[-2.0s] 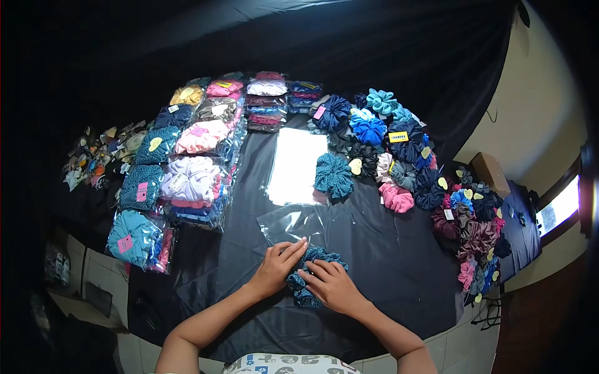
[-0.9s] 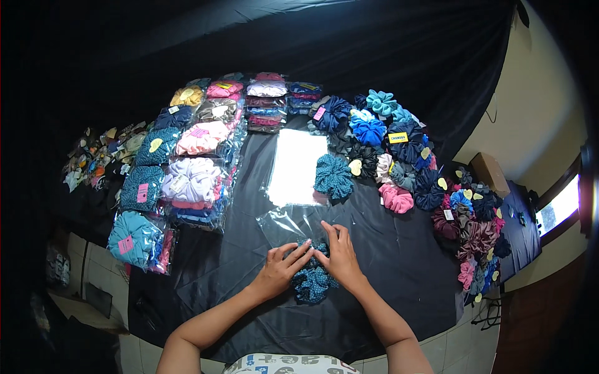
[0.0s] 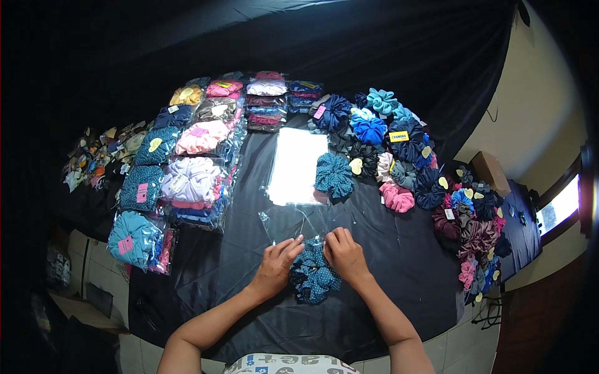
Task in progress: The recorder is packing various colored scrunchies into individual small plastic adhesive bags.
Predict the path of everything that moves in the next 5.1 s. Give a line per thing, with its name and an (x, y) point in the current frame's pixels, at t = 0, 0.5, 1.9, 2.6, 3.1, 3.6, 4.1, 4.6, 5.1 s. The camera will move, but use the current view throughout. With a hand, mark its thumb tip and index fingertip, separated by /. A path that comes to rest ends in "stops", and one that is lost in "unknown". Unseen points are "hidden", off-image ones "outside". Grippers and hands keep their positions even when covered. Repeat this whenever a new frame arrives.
teal polka-dot scrunchie: (314, 273) (315, 269) (312, 251) (306, 248) (309, 253) (310, 252) (309, 251) (305, 238) (303, 237)
clear plastic adhesive bag: (295, 233) (295, 235) (292, 230) (297, 224) (302, 235) stops
left hand: (290, 263)/(303, 246) (285, 259)/(281, 251) (288, 255)/(283, 248) (283, 244)/(279, 235) (291, 262)/(287, 248) (294, 266)/(297, 244) stops
right hand: (327, 243)/(331, 239) (308, 291)/(301, 268) (302, 254)/(298, 240) (322, 239)/(329, 240) (330, 256)/(334, 243) (313, 284)/(306, 265) (296, 272)/(297, 255) (293, 252)/(290, 231) (288, 247)/(282, 228)

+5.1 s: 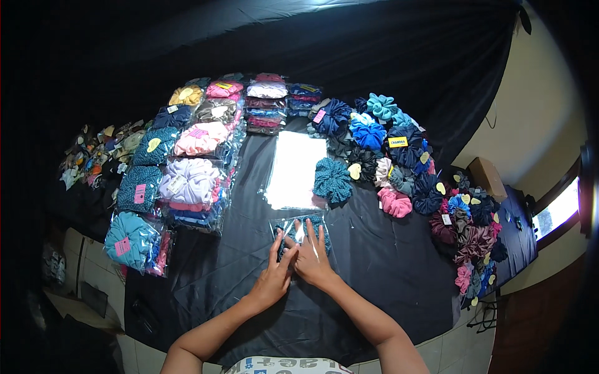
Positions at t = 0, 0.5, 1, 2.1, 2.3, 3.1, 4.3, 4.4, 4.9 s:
left hand: (289, 272)/(297, 245) (288, 273)/(294, 244) (292, 275)/(291, 245) (319, 253)/(327, 229) unknown
right hand: (288, 251)/(281, 231) (290, 260)/(286, 237) (289, 260)/(287, 235) (310, 286)/(311, 271) (339, 256)/(340, 250) (340, 266)/(334, 261) (332, 260)/(334, 259) stops

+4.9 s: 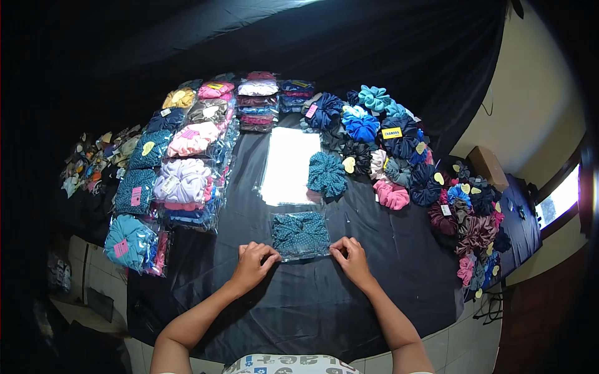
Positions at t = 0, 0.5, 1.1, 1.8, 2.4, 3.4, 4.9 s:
teal polka-dot scrunchie: (300, 235) (301, 234) (301, 231) (298, 248) (297, 248) (296, 248) (234, 266)
clear plastic adhesive bag: (301, 237) (302, 236) (301, 232) (298, 249) (297, 249) (296, 249) (234, 267)
left hand: (277, 257)/(276, 258) (276, 256)/(277, 249) (281, 253)/(280, 241) (279, 238)/(271, 218) unknown
right hand: (331, 251)/(334, 249) (331, 252)/(329, 244) (330, 247)/(327, 237) (318, 233)/(321, 221) (308, 246)/(311, 225) unknown

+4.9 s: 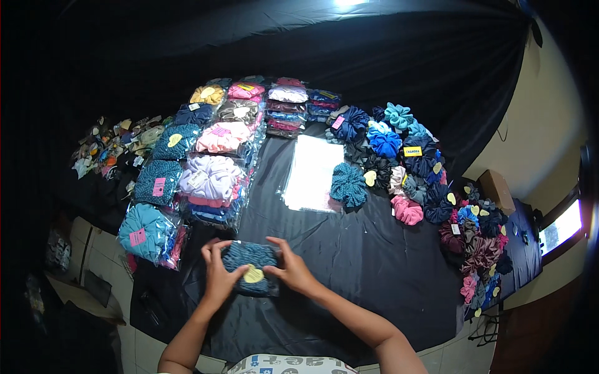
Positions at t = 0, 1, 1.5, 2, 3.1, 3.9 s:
teal polka-dot scrunchie: (251, 266) (209, 251) stops
clear plastic adhesive bag: (251, 267) (209, 252) stops
maroon satin scrunchie: (453, 237) (453, 237) (453, 237) (453, 237) (451, 236) (332, 278)
left hand: (247, 268)/(228, 242) (227, 257)/(207, 235) (230, 258)/(221, 240) (303, 287)/(312, 274) (303, 294)/(315, 279) (303, 280)/(305, 270)
right hand: (263, 268)/(268, 236) (237, 256)/(234, 235) (375, 225)/(372, 219) (379, 223)/(377, 218) (437, 241)/(449, 225) (323, 293)/(321, 277)

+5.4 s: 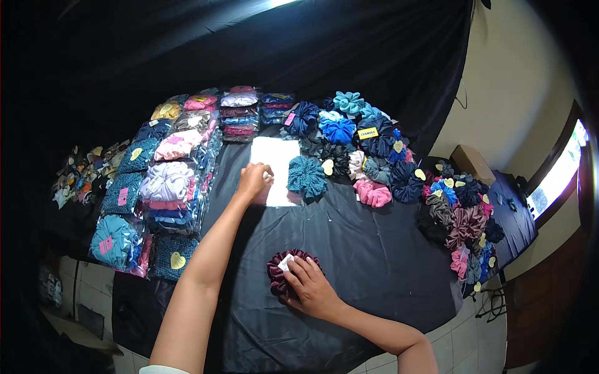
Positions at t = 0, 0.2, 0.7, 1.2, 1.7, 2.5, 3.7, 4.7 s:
maroon satin scrunchie: (292, 272) (292, 271) (303, 266) (300, 263) (330, 239) (284, 267) (286, 269) (293, 262)
clear plastic adhesive bag: (275, 172) (276, 174) (268, 215) (258, 232) (275, 236) (278, 236) stops
left hand: (270, 181)/(271, 176) (272, 170)/(271, 167) (266, 225)/(265, 222) (265, 252)/(267, 242) (268, 266)/(287, 259) (278, 280)/(290, 262) (276, 278)/(287, 244) (277, 274)/(293, 250)
right hand: (287, 298)/(283, 271) (287, 298)/(282, 269) (302, 292)/(294, 263) (308, 280)/(296, 255) (352, 231)/(338, 221) (291, 267)/(293, 250) (279, 282)/(279, 259) (304, 249)/(313, 228)

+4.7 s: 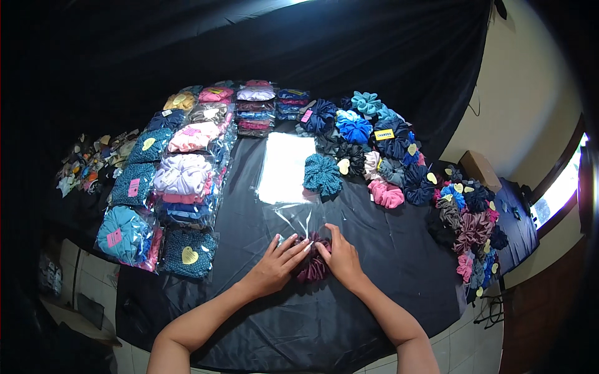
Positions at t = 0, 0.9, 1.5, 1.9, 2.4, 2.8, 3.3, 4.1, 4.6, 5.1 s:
maroon satin scrunchie: (312, 260) (308, 249) (308, 248) (304, 241) (306, 241) (305, 239) (303, 234) (299, 228) stops
left hand: (290, 271)/(309, 248) (289, 267)/(305, 243) (290, 265)/(305, 243) (287, 264)/(304, 244) (292, 270)/(300, 237) (291, 271)/(303, 239) (289, 271)/(302, 238) stops
right hand: (318, 247)/(328, 226) (311, 275)/(304, 259) (298, 271)/(297, 253) (300, 266)/(294, 247) (305, 267)/(299, 244) (305, 263)/(298, 243) (302, 263)/(296, 239) (296, 254)/(291, 228) (292, 252)/(290, 226) (288, 263)/(286, 237)

